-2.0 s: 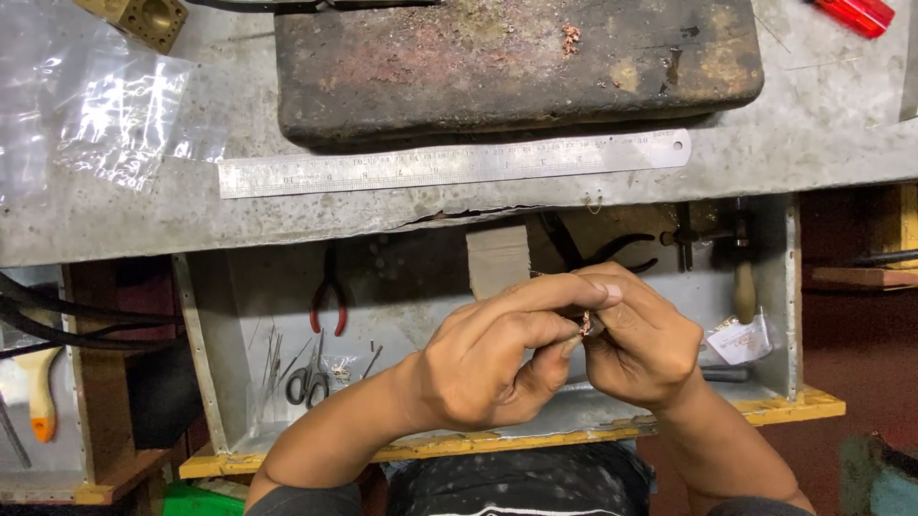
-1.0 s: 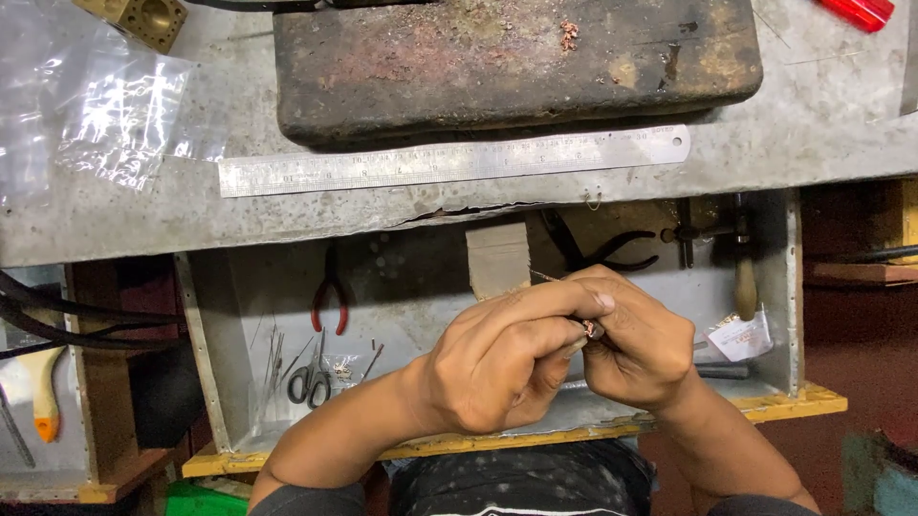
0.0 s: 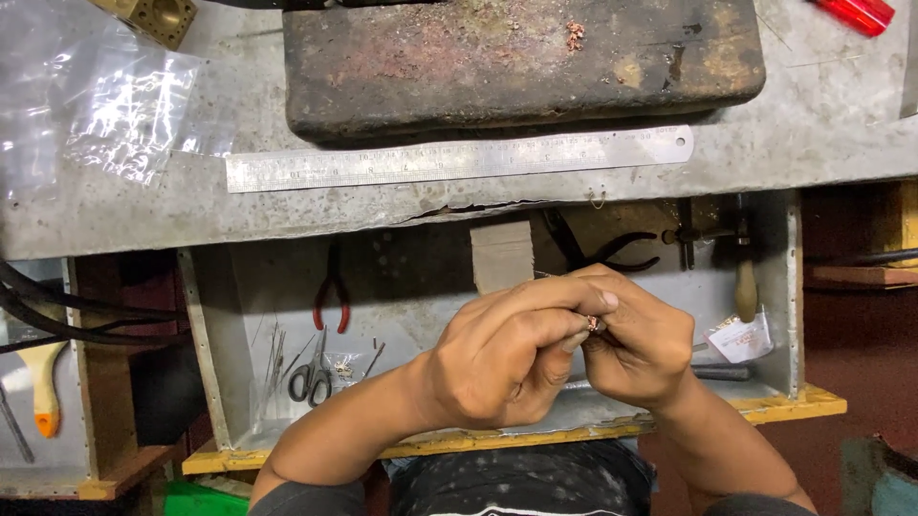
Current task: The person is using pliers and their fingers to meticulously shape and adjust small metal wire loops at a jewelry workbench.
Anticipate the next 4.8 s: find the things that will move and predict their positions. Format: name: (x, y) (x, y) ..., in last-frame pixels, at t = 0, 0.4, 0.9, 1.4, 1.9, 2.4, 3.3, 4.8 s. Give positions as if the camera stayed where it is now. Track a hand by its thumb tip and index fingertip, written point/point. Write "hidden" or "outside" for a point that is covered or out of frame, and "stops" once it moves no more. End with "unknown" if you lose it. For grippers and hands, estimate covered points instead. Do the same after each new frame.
thin copper link chain: (592, 324) (592, 324) (598, 334) (599, 336) (604, 341) (605, 336) (596, 325) (612, 317)
pliers with red and black handles: (601, 327) (601, 327) (605, 335) (608, 338) (612, 345) (613, 339) (653, 339) (680, 360)
left hand: (568, 349)/(578, 320) (571, 350)/(580, 322) (575, 367)/(583, 334) (578, 370)/(588, 334) (581, 374)/(591, 340) (579, 361)/(593, 328) (575, 337)/(586, 322) (604, 327)/(585, 305)
right hand: (577, 314)/(576, 317) (576, 315)/(574, 303) (572, 327)/(584, 318) (578, 330)/(583, 316) (578, 332)/(576, 305) (573, 321)/(571, 287) (615, 317)/(607, 299) (607, 341)/(623, 325)

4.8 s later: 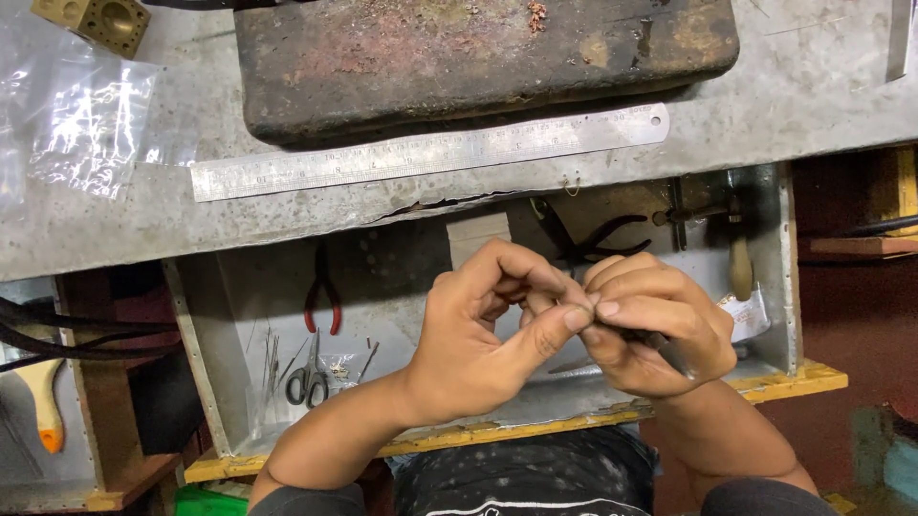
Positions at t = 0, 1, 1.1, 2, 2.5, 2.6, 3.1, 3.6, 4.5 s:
thin copper link chain: (592, 304) (582, 315) (579, 318) (511, 318) (486, 305) (481, 305) (507, 325) (547, 301) (546, 297)
pliers with red and black handles: (657, 345) (641, 341) (646, 339) hidden hidden hidden hidden (686, 287) (686, 287)
cutters with dark red handles: (600, 241) (600, 241) (600, 241) (600, 241) (604, 227) (602, 229) (588, 307) (569, 294) (565, 293)
left hand: (582, 315)/(563, 294) (578, 318)/(581, 315) (572, 317)/(577, 317) (500, 318)/(509, 327) (467, 305)/(483, 311) (461, 306)/(479, 309) (482, 336)/(506, 318) (529, 305)/(541, 290) (530, 303)/(538, 293)
right hand: (589, 329)/(605, 311) (598, 316)/(595, 308) (605, 327)/(605, 325) (686, 358)/(719, 371) (647, 268)/(605, 248) (634, 261)/(591, 239) (580, 299)/(563, 263) (570, 273)/(546, 257) (569, 279)/(543, 259)

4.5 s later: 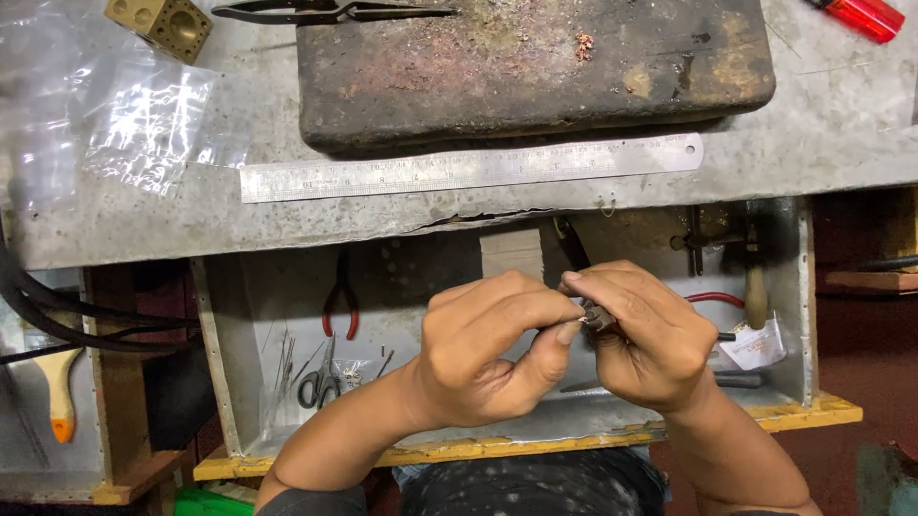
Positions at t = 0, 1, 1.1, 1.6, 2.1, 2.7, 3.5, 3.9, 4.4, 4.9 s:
thin copper link chain: (582, 320) (585, 327) (587, 332) (599, 366) (601, 368) (511, 316) (488, 323) (492, 297) (519, 325) (523, 324)
cutters with dark red handles: (597, 317) (599, 327) (601, 332) (610, 358) (610, 358) (641, 289) stops
tiny copper wire loop: hidden hidden hidden hidden hidden hidden outside (580, 101) (535, 317) (541, 314)
left hand: (569, 326)/(573, 316) (570, 334)/(578, 318) (573, 339)/(577, 325) (582, 359)/(585, 366) (581, 362)/(588, 359) (491, 317)/(500, 320) (468, 322)/(479, 327) (473, 303)/(488, 303) (505, 338)/(516, 310) (506, 337)/(519, 313)
right hand: (597, 302)/(572, 282) (596, 303)/(572, 294) (596, 310)/(575, 310) (594, 338)/(582, 356) (594, 366)/(599, 370) (654, 264)/(645, 258) outside (677, 45)/(661, 80) (554, 304)/(557, 311) (560, 285)/(559, 304)

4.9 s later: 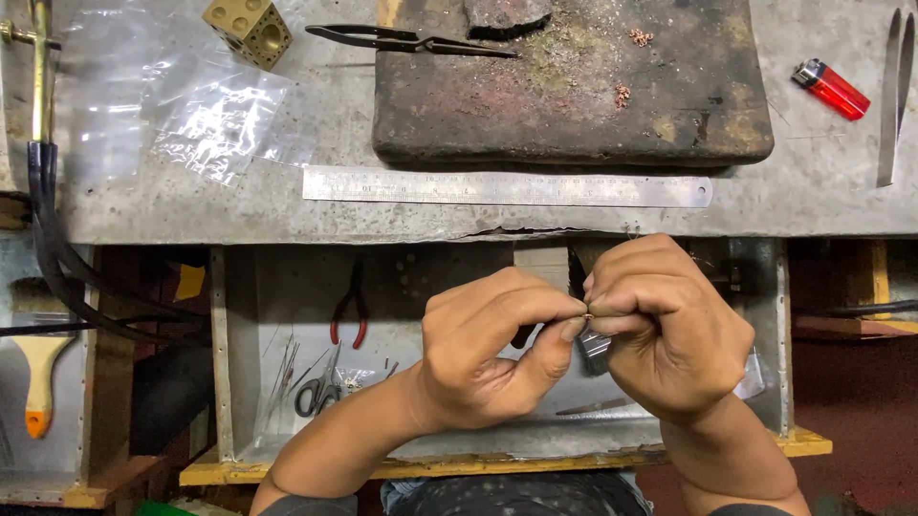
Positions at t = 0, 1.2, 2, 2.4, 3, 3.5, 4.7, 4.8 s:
thin copper link chain: (585, 315) (559, 309) (567, 299) (565, 295) (576, 298) (607, 321) (601, 325) (602, 328)
pliers with red and black handles: (697, 340) (697, 340) (697, 340) (681, 333) (737, 328) (722, 303) (651, 300) (651, 300)
left hand: (574, 324)/(578, 308) (570, 313)/(570, 318) (558, 293)/(555, 306) (559, 290)/(554, 304) (568, 293)/(566, 303) (600, 317)/(601, 326) stops
right hand: (610, 288)/(604, 306) (601, 300)/(593, 304) (718, 332)/(687, 309) (701, 352)/(695, 322) (717, 365)/(741, 321) (613, 333)/(611, 313) (599, 323)/(590, 310) (603, 319)/(590, 307)

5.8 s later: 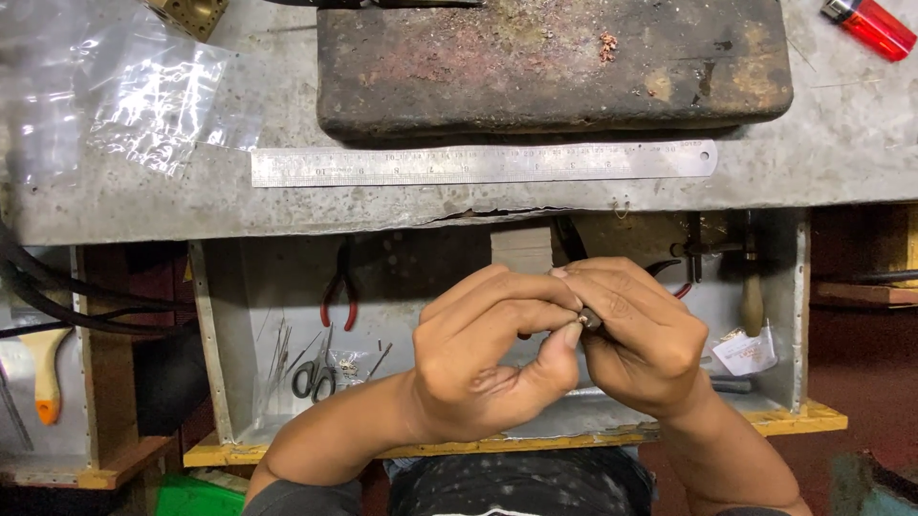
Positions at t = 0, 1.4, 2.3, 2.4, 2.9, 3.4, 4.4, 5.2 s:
pliers with red and black handles: (594, 321) (597, 330) (593, 326) (592, 325) (592, 328) (593, 328) (590, 329) (620, 315)
left hand: (575, 322)/(569, 323) (574, 323)/(569, 321) (571, 329)/(561, 325) (567, 332)/(560, 326) (568, 337)/(564, 329) (566, 346)/(567, 328) (556, 349)/(570, 323) (567, 327)/(576, 316)
right hand: (577, 306)/(559, 286) (563, 319)/(554, 299) (570, 307)/(561, 303) (574, 303)/(566, 303) (581, 305)/(564, 303) (582, 307)/(565, 309) (580, 305)/(564, 309) (600, 307)/(580, 292)

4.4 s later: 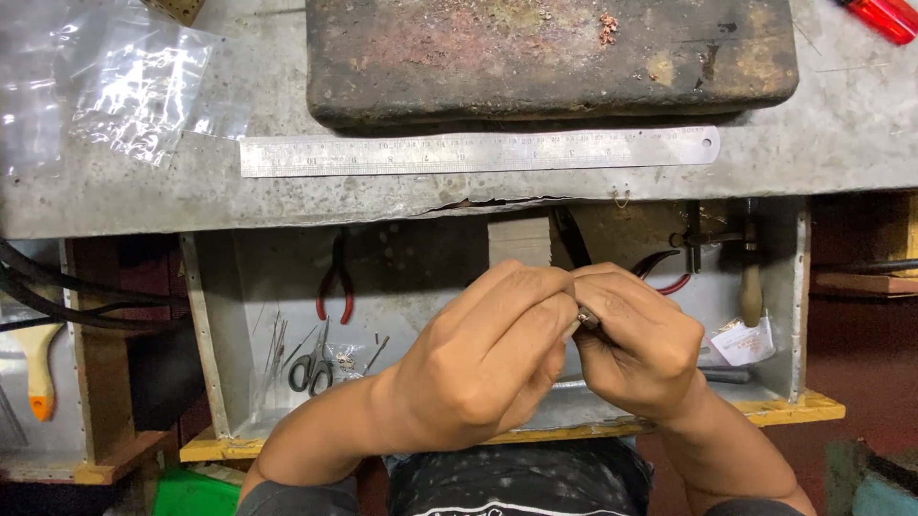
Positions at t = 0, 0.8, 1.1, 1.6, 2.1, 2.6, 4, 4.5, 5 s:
thin copper link chain: (581, 317) (586, 310) (587, 317) (571, 316) (561, 313) (529, 304) (586, 318) (591, 322) (593, 330)
pliers with red and black handles: (591, 321) (621, 307) (662, 334) (667, 329) (661, 325) (611, 332) (598, 326) stops
left hand: (557, 342)/(571, 315) (568, 319)/(576, 308) (579, 320)/(579, 321) (586, 326)/(592, 313) (577, 322)/(580, 328) (561, 304)/(562, 304) (573, 340)/(569, 330) (575, 338)/(574, 330) (579, 350)/(581, 334)
right hand: (581, 297)/(563, 300) (600, 298)/(580, 283) (589, 326)/(596, 310) (607, 312)/(609, 311) (594, 313)/(601, 308) (580, 321)/(569, 302) (585, 302)/(562, 300) (575, 308)/(566, 304) (568, 316)/(569, 306)

